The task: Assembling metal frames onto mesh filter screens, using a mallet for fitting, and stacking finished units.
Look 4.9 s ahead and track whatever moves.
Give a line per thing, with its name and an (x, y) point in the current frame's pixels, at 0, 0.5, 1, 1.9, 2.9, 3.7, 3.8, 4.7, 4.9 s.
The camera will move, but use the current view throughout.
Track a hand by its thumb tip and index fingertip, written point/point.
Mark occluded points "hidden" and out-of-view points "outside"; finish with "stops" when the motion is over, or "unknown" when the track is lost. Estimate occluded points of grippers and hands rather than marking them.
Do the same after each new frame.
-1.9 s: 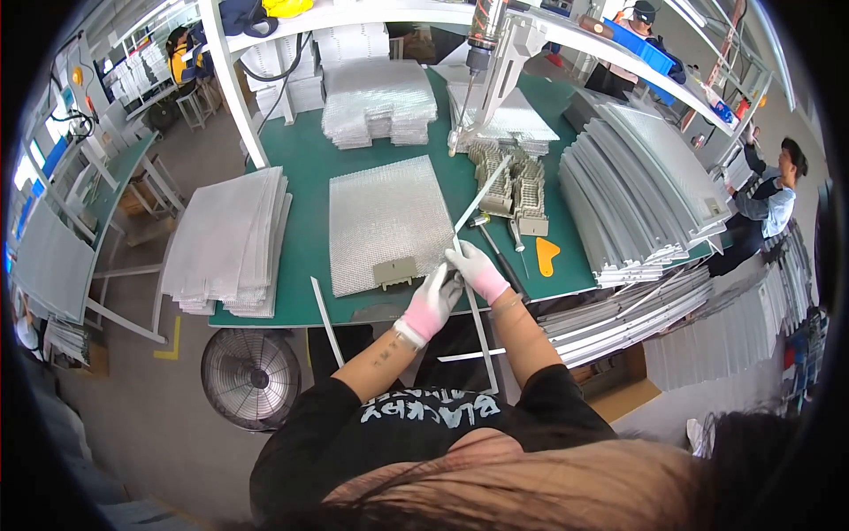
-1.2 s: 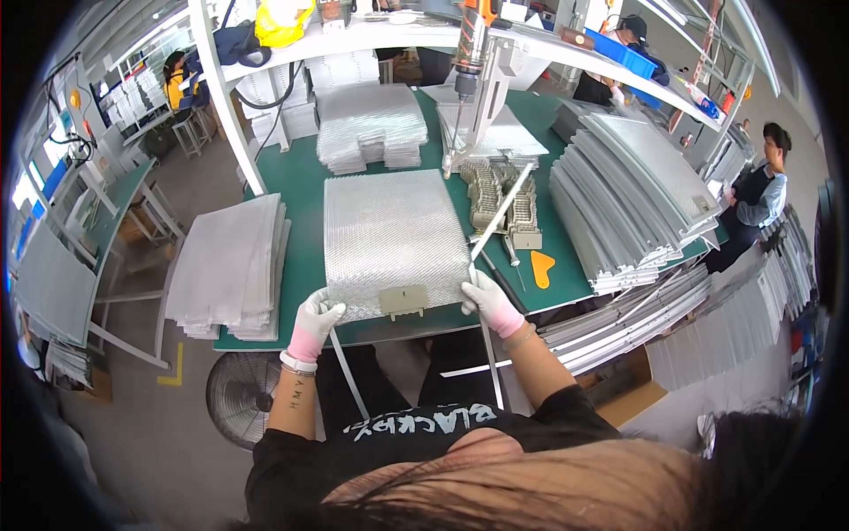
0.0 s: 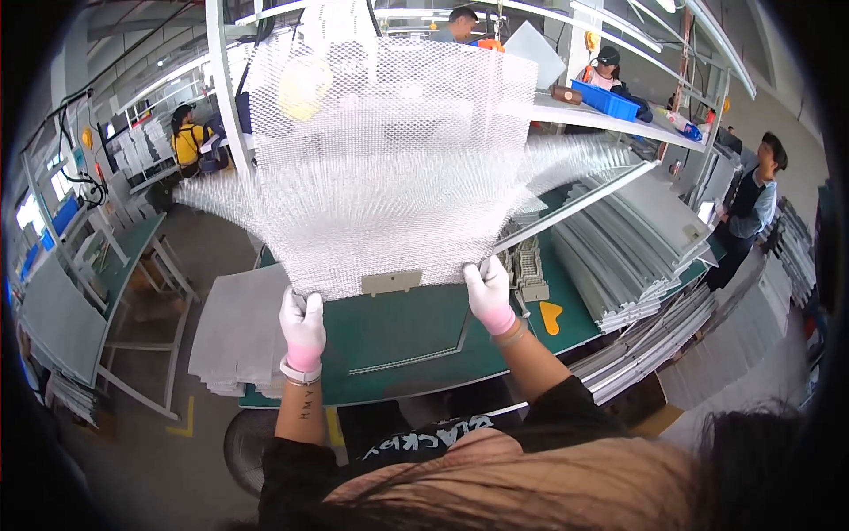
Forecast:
mesh filter screen with latch: (387, 186) (383, 242) (391, 296) (399, 322) (430, 418) (398, 310) stops
bent aluminum filter frame: (470, 312) (475, 282) (475, 284) (488, 280) (493, 364) (487, 257) (488, 262) (465, 278) (459, 264)
left hand: (313, 293)/(311, 280) (331, 335)/(327, 316) (336, 337)/(333, 323) (329, 347)/(331, 347) (425, 377)/(435, 360) (333, 328)/(329, 318) (333, 332)/(328, 322) (316, 322)/(317, 312) (317, 321)/(318, 314)
right hand: (465, 263)/(469, 267) (459, 305)/(451, 292) (456, 303)/(451, 292) (494, 284)/(483, 285) (523, 408)/(520, 397) (470, 267)/(462, 267) (474, 273)/(465, 272) (467, 265)/(471, 228) (476, 270)/(457, 248)

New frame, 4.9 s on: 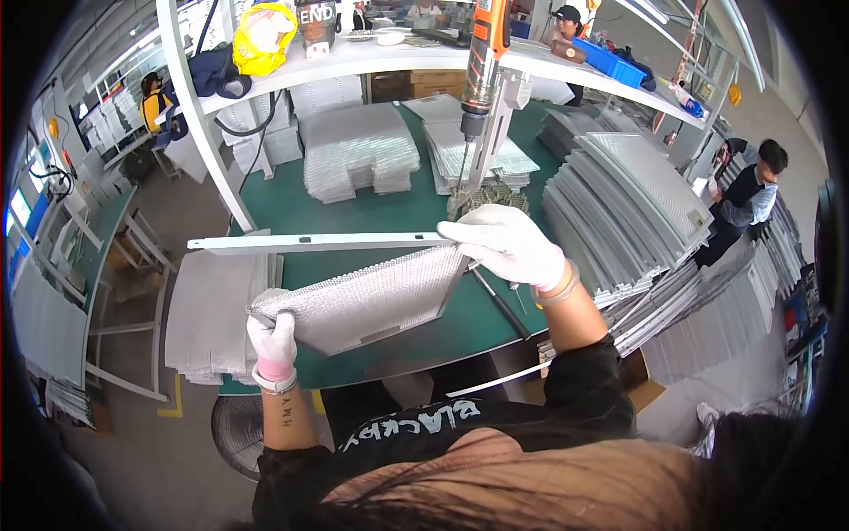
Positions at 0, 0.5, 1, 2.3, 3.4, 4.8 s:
mesh filter screen with latch: (369, 300) (361, 308) (356, 319) (342, 306) (336, 330) (364, 303)
bent aluminum filter frame: (444, 243) (348, 275) (327, 287) (312, 265) (319, 307) (356, 259)
black-handled mallet: (497, 300) (497, 300) (497, 300) (497, 300) (512, 288) (563, 276)
left hand: (286, 309)/(287, 299) (295, 305)/(293, 300) (291, 301)/(284, 297) (280, 281)/(258, 268) (494, 334)/(497, 328) (493, 288)/(475, 277)
right hand: (464, 252)/(443, 227) (467, 249)/(409, 248) (420, 271)/(369, 276) (381, 268)/(332, 259) (511, 304)/(509, 287) (604, 330)/(601, 296)

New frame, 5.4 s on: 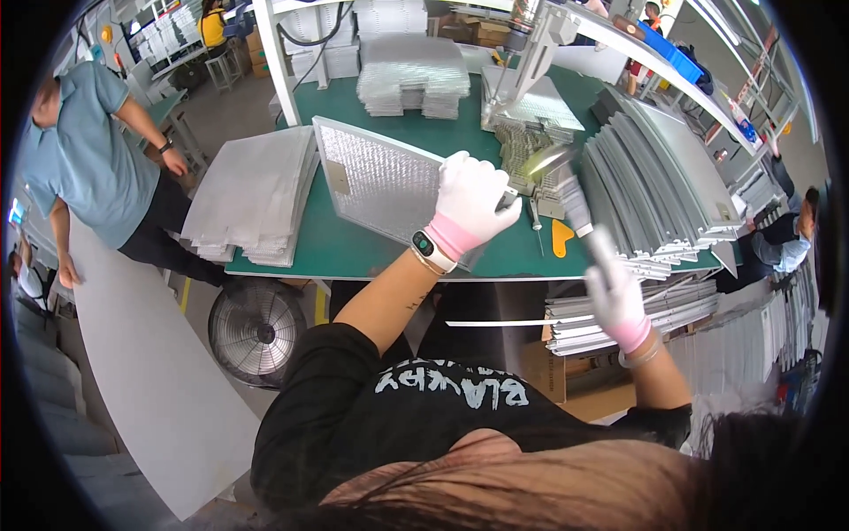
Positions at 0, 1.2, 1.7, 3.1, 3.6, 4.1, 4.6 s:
mesh filter screen with latch: (385, 183) (412, 238) (310, 185) (708, 152) (678, 145) stops
bent aluminum filter frame: (385, 141) (434, 143) (310, 185) (708, 152) (678, 145) stops
black-handled mallet: (573, 202) hidden (523, 237) (525, 252) (525, 252) (525, 252) (538, 225)
straight aluminum strip: (517, 323) (517, 323) (517, 323) (517, 323) (543, 315) hidden hidden
left hand: (516, 203)/(497, 196) (249, 164)/(284, 187) (158, 178)/(185, 180) (348, 195)/(368, 184) (480, 327)/(474, 323) (501, 329)/(507, 315) (355, 322)/(357, 316)
right hand: (596, 267)/(597, 228) (546, 291)/(564, 237) (520, 265)/(522, 237) (754, 223)/(750, 212) (646, 325)/(645, 319) (551, 291)/(559, 271) (556, 265)/(554, 234)

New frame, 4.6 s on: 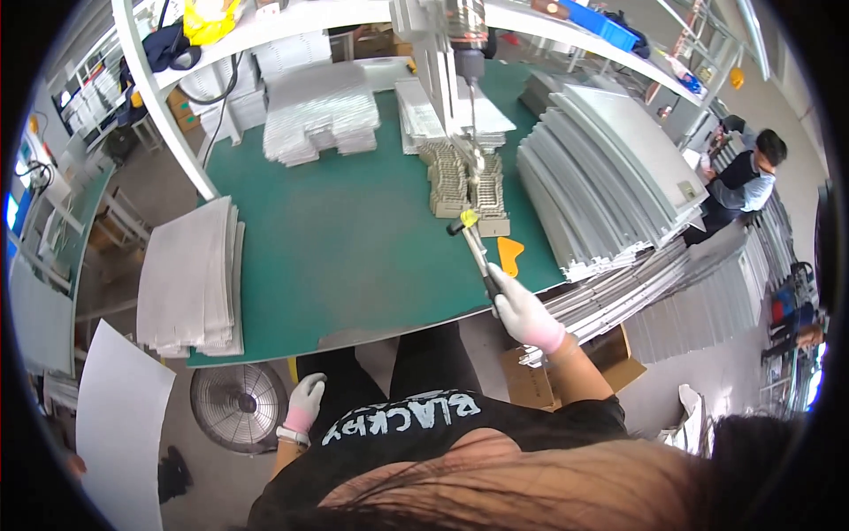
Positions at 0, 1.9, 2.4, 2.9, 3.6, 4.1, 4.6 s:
stack of notched mesh sheets: (190, 276) (190, 276) (189, 279) (202, 281) (209, 314) (209, 320) (164, 319)
left hand: (322, 385)/(323, 377) (147, 335)/(143, 336) (167, 300)/(184, 310) (180, 313)/(192, 316) (198, 357)/(215, 360) (198, 364)/(210, 367) (199, 389)/(204, 378)
right hand: (507, 295)/(498, 263) (483, 225)/(475, 228) (254, 271)/(268, 274) (254, 288)/(285, 270) (262, 312)/(285, 304) (269, 321)/(287, 311) (160, 270)/(161, 241)

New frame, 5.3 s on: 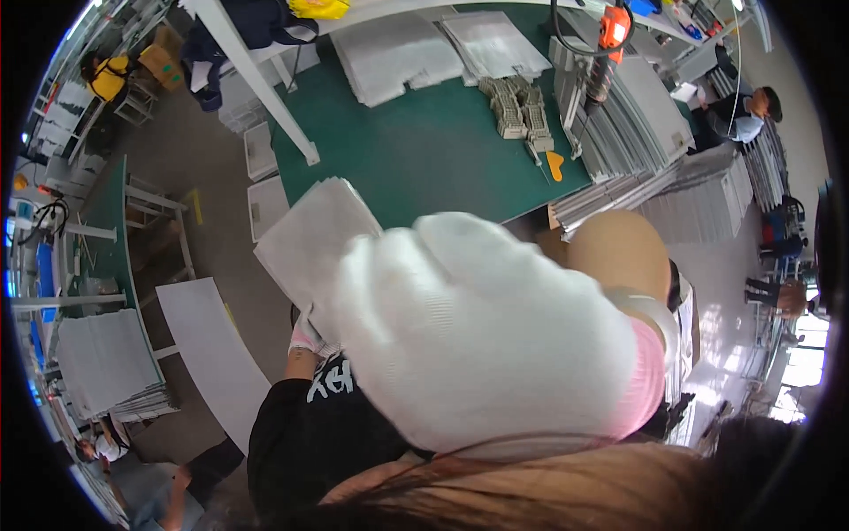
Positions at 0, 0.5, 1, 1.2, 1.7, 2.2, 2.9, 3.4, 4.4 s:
stack of notched mesh sheets: (330, 263) (336, 259) (336, 257) (336, 256) (333, 253) (338, 261) (384, 317) (478, 330) (636, 318)
right hand: (409, 351)/(418, 317) (402, 277)/(418, 265) (397, 255)/(398, 259) (399, 259)/(407, 256) (392, 278)/(407, 255) (391, 283)/(402, 270) (426, 354)/(425, 344) (493, 380)/(488, 368) (601, 362)/(596, 357)

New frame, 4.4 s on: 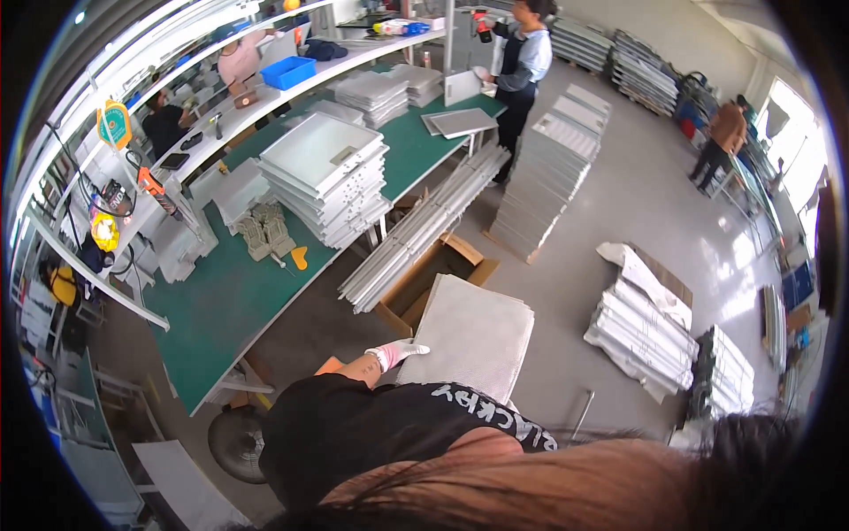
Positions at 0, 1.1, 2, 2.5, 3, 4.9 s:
stack of notched mesh sheets: (471, 339) (414, 148) (409, 147) (408, 146) (419, 136) (430, 126)
left hand: (427, 349)/(431, 346) (398, 178)/(401, 184) (396, 166)/(390, 184) (397, 163)/(385, 179) (411, 149)/(403, 162) (323, 283)/(328, 281)
right hand: (488, 401)/(490, 397) (451, 163)/(447, 167) (441, 154)/(439, 163) (439, 153)/(440, 161) (452, 140)/(454, 148) (388, 218)/(384, 215)

